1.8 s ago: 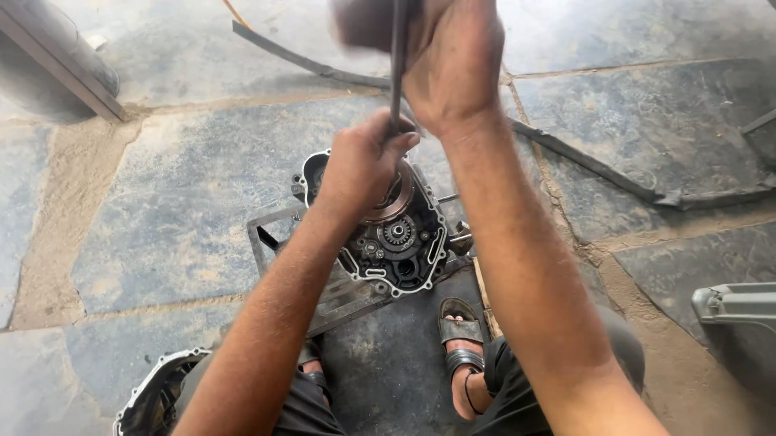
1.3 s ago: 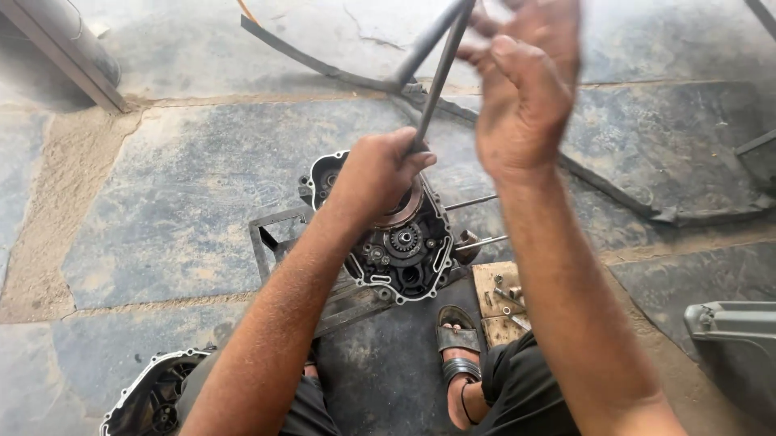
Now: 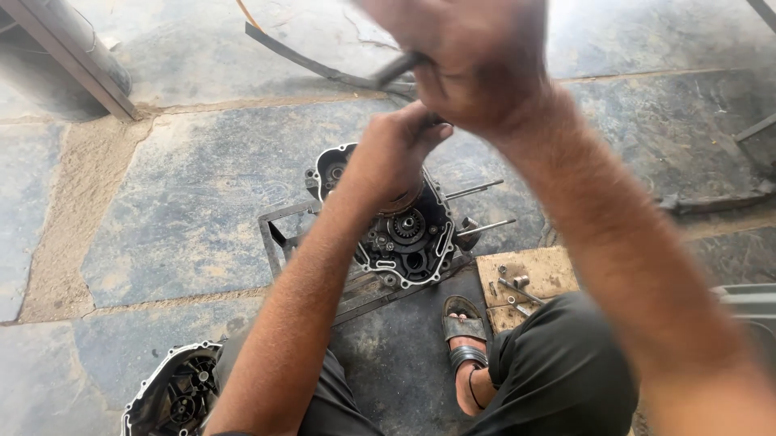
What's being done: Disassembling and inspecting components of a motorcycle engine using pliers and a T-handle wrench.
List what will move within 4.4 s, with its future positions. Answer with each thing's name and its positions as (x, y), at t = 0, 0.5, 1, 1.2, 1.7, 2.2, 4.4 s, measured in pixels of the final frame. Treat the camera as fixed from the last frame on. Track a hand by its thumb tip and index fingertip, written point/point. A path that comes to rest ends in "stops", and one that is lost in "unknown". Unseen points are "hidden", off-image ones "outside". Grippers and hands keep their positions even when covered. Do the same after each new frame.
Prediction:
metal T-handle wrench: (430, 97) (445, 100) (433, 98) (434, 87) (433, 85) (433, 72) (407, 85)
left hand: (447, 128)/(445, 122) (445, 137)/(439, 133) (439, 138)/(434, 135) (441, 138)/(437, 133) (440, 142)/(433, 139) (429, 151)/(419, 153) (411, 146)/(399, 139)

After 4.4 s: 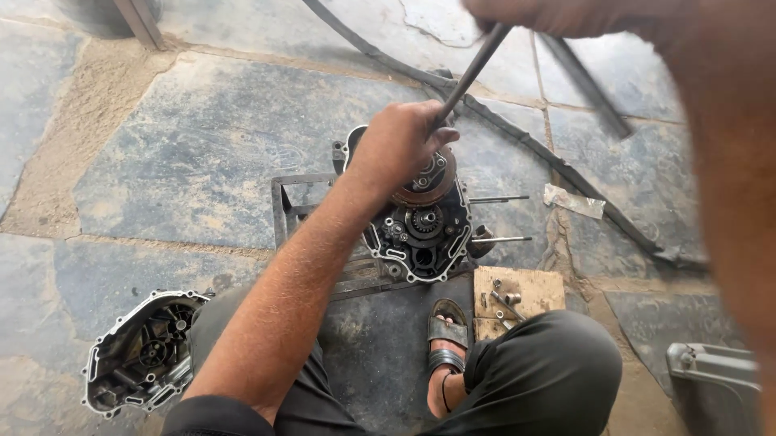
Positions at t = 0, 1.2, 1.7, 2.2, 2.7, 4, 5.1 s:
metal T-handle wrench: (470, 73) (460, 62) (470, 74) (470, 48) (490, 46) (479, 65) (483, 84)
left hand: (458, 135)/(446, 126) (460, 112)/(455, 101) (459, 123)/(457, 111) (471, 98)/(475, 68) (473, 107)/(460, 103) (454, 128)/(433, 118) (452, 139)/(448, 125)

